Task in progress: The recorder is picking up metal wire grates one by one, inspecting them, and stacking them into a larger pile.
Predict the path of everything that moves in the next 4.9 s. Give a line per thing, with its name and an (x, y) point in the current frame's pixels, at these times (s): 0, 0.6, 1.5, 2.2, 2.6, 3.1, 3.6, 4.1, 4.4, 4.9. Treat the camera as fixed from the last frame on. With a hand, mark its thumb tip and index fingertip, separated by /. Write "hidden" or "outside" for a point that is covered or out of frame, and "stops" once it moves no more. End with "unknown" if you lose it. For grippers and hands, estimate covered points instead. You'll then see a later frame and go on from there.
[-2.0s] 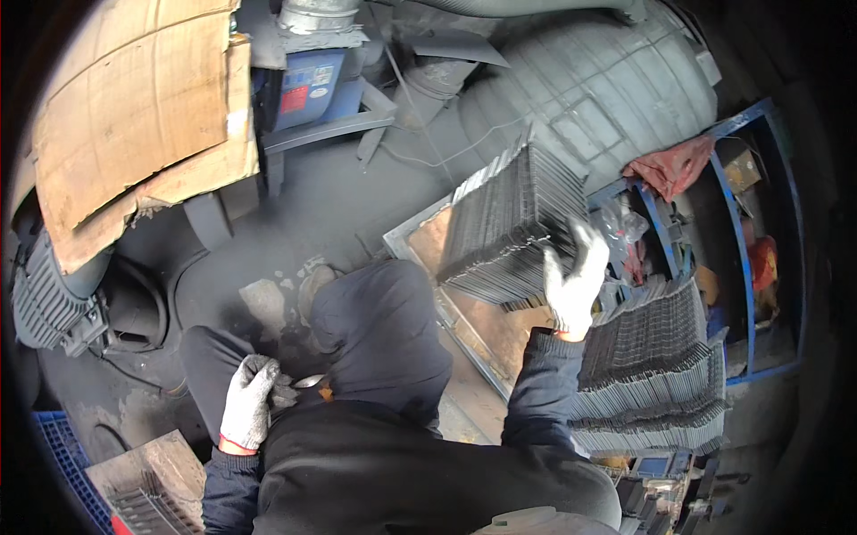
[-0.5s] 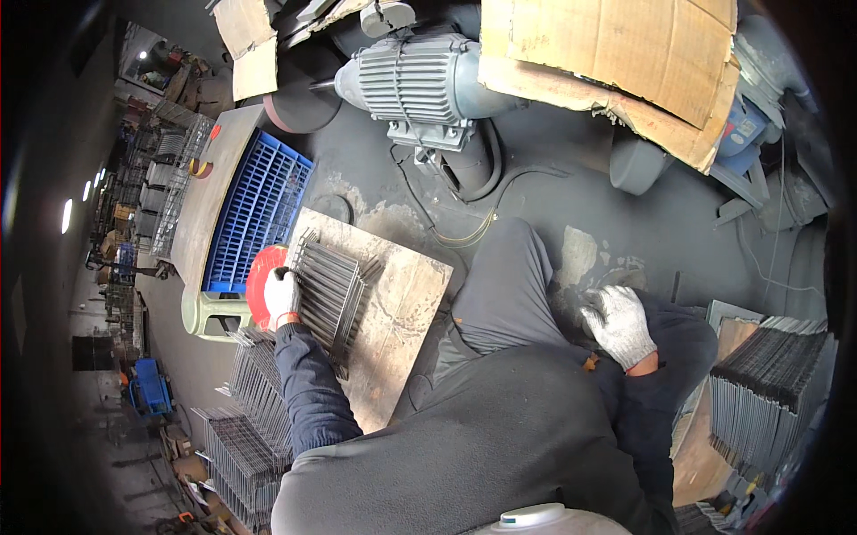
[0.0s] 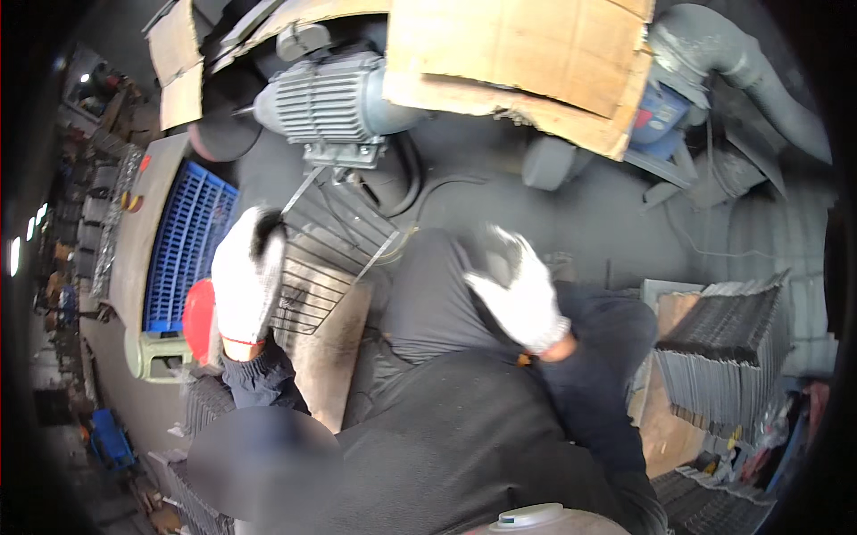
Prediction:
metal wire grate: (325, 254) (498, 239) (514, 230) (536, 244) (489, 238) (536, 242) (571, 253) (409, 226) (500, 244) (561, 229)
left hand: (272, 228)/(274, 214) (438, 211)/(408, 177) (477, 213)/(471, 211) (500, 217)/(487, 216) (449, 208)/(452, 210) (505, 210)/(503, 217) (543, 218)/(541, 224) (362, 190)/(354, 196) (489, 250)/(475, 222) (493, 224)/(481, 210)
right hand: (467, 279)/(492, 227) (545, 237)/(550, 231) (555, 227)/(557, 218) (580, 233)/(579, 228) (536, 235)/(532, 231) (589, 238)/(582, 237) (624, 249)/(619, 244) (472, 240)/(484, 222) (514, 270)/(515, 246) (577, 278)/(592, 255)

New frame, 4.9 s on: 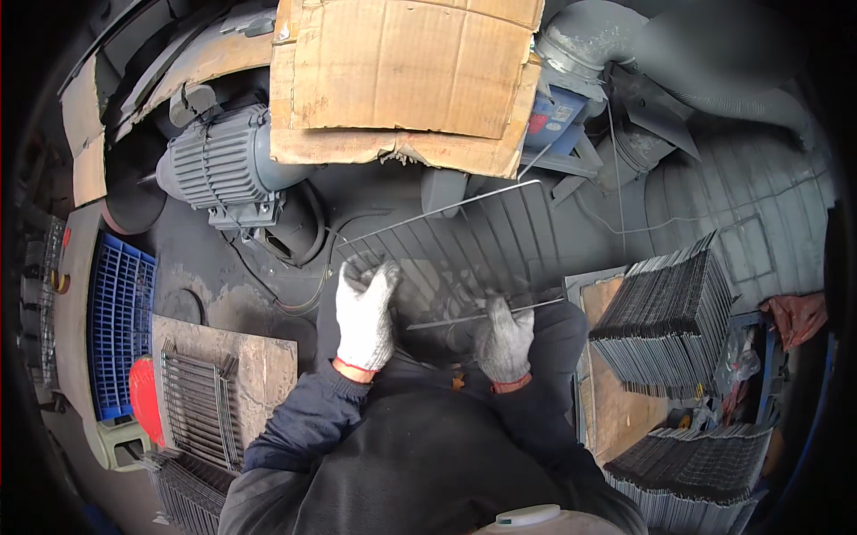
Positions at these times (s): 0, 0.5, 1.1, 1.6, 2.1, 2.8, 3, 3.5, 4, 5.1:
metal wire grate: (462, 257) (466, 274) (428, 264) (406, 268) (388, 272) (341, 281) (368, 300) (389, 309) (394, 308) (400, 306)
left hand: (392, 269)/(379, 256) (424, 263)/(413, 257) (393, 251)/(383, 249) (371, 246)/(362, 248) (348, 252)/(350, 254) (293, 271)/(292, 272) (317, 286)/(317, 286) (339, 287)/(344, 287) (343, 294)/(345, 291) (351, 303)/(356, 294)
right hand: (489, 299)/(500, 273) (511, 257)/(509, 247) (473, 244)/(471, 236) (450, 241)/(446, 242) (436, 266)/(431, 269) (392, 277)/(384, 273) (417, 300)/(411, 290) (440, 300)/(433, 302) (439, 330)/(436, 302) (453, 302)/(445, 299)

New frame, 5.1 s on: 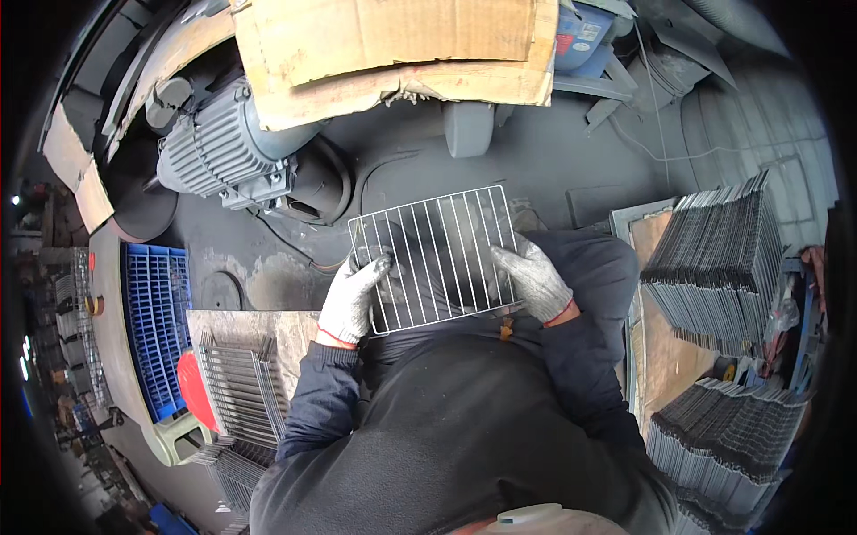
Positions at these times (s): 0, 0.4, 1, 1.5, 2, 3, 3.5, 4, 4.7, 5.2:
metal wire grate: (435, 259) (438, 257) (447, 215) (428, 213) (578, 225) (715, 236) (714, 239) (710, 238) hidden hidden
metal wire grate: hidden hidden hidden hidden hidden hidden (229, 370) (233, 374) (266, 324) (463, 214)
left hand: (382, 263)/(386, 252) (381, 265)/(388, 253) (380, 208)/(397, 202) (369, 214)/(382, 206) (383, 241)/(386, 212) (228, 292)/(233, 274) (196, 350)/(195, 357) (191, 352)/(187, 349) (214, 303)/(201, 286) (392, 224)/(368, 203)
right hand: (493, 250)/(484, 246) (498, 257)/(486, 249) (518, 220)/(508, 198) (487, 193)/(481, 205) (637, 261)/(631, 244) (754, 304)/(771, 289) (756, 304)/(764, 289) (757, 304)/(763, 288) (502, 259)/(520, 199) (514, 201)/(519, 198)

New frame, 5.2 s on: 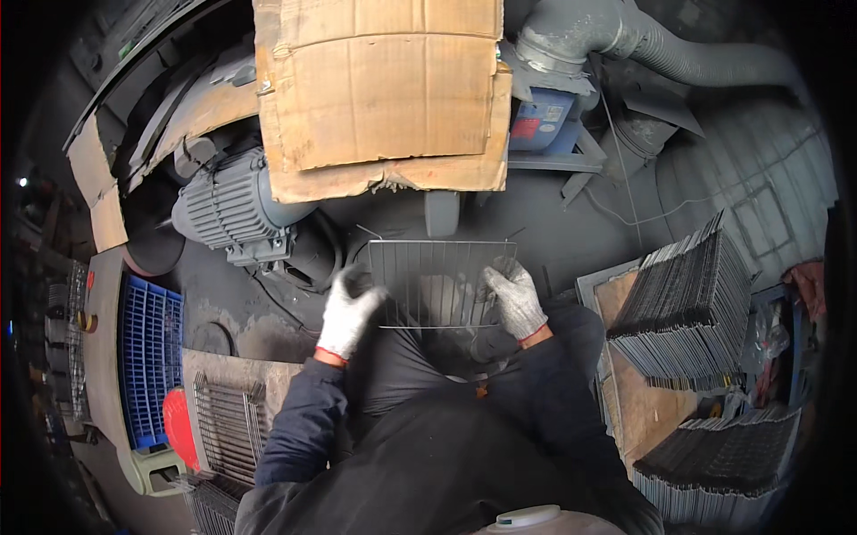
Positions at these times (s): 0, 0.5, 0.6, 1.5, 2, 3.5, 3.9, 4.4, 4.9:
metal wire grate: (439, 284) (481, 279) (459, 276) (452, 286) (420, 290) (455, 271) (433, 275) (470, 278) (381, 287)
left hand: (378, 290)/(358, 270) (441, 267)/(436, 266) (422, 264)/(417, 265) (416, 265)/(412, 266) (379, 271)/(379, 274) (414, 269)/(407, 265) (401, 277)/(392, 275) (420, 266)/(424, 268) (340, 278)/(346, 279)
right hand: (484, 273)/(488, 270) (518, 268)/(519, 260) (498, 262)/(499, 255) (496, 268)/(492, 268) (465, 297)/(464, 303) (494, 260)/(498, 252) (473, 257)/(477, 254) (527, 249)/(510, 248) (431, 259)/(423, 266)

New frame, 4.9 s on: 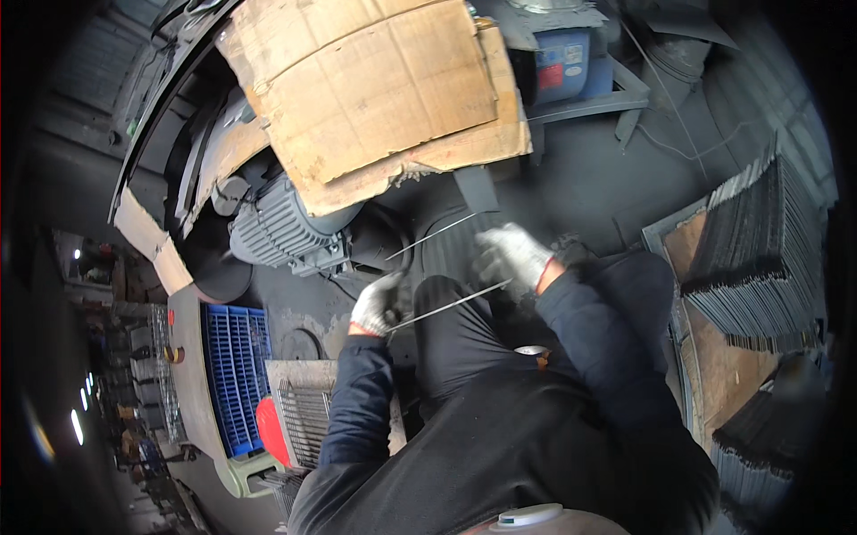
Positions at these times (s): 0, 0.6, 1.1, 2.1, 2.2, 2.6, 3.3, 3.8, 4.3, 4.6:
metal wire grate: (439, 273) (466, 293) (492, 246) (499, 249) (476, 257) (518, 251) (477, 266) (517, 261) (449, 298) (484, 287)
left hand: (398, 271)/(405, 270) (443, 314)/(437, 296) (444, 280)/(438, 269) (464, 247)/(459, 251) (444, 252)/(441, 256) (480, 248)/(475, 251) (436, 255)/(443, 254) (471, 248)/(474, 245) (411, 315)/(406, 306) (441, 301)/(434, 295)
right hand: (483, 236)/(477, 244) (485, 300)/(478, 260) (547, 272)/(552, 243) (536, 230)/(537, 219) (517, 234)/(518, 224) (552, 226)/(550, 220) (519, 235)/(515, 238) (561, 229)/(553, 223) (492, 278)/(484, 265) (529, 269)/(527, 257)

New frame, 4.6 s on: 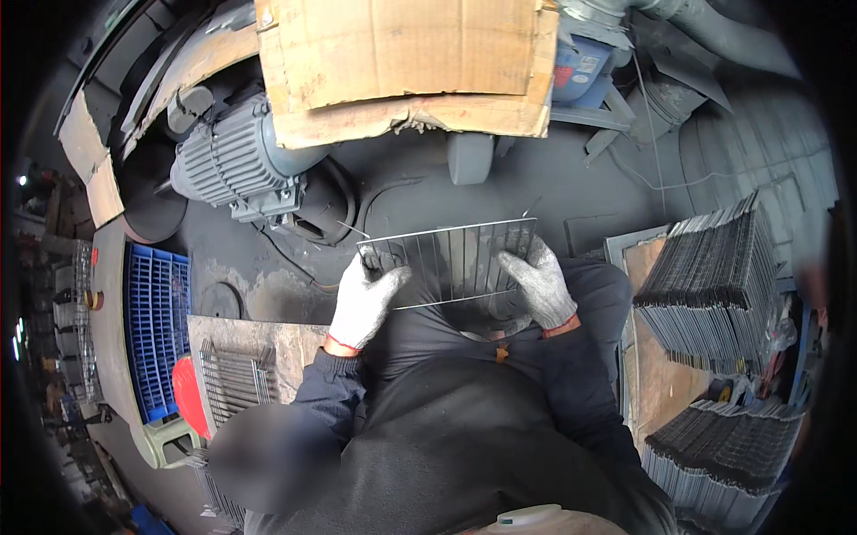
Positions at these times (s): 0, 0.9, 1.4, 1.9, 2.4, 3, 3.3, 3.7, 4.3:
metal wire grate: (451, 263) (445, 227) (450, 227) (557, 283) (538, 303) (507, 256) (491, 217) (495, 212) (453, 232)
left hand: (402, 272)/(395, 264) (415, 230)/(407, 233) (400, 208)/(407, 217) (513, 260)/(513, 255) (482, 282)/(485, 265) (447, 260)/(440, 243) (456, 222)/(436, 220) (459, 213)/(439, 215) (408, 213)/(411, 223)
right hand: (502, 252)/(501, 240) (480, 208)/(487, 203) (505, 196)/(494, 202) (631, 270)/(618, 256) (593, 332)/(597, 305) (564, 266)/(569, 250) (532, 209)/(537, 196) (531, 202)/(532, 190) (505, 197)/(499, 203)

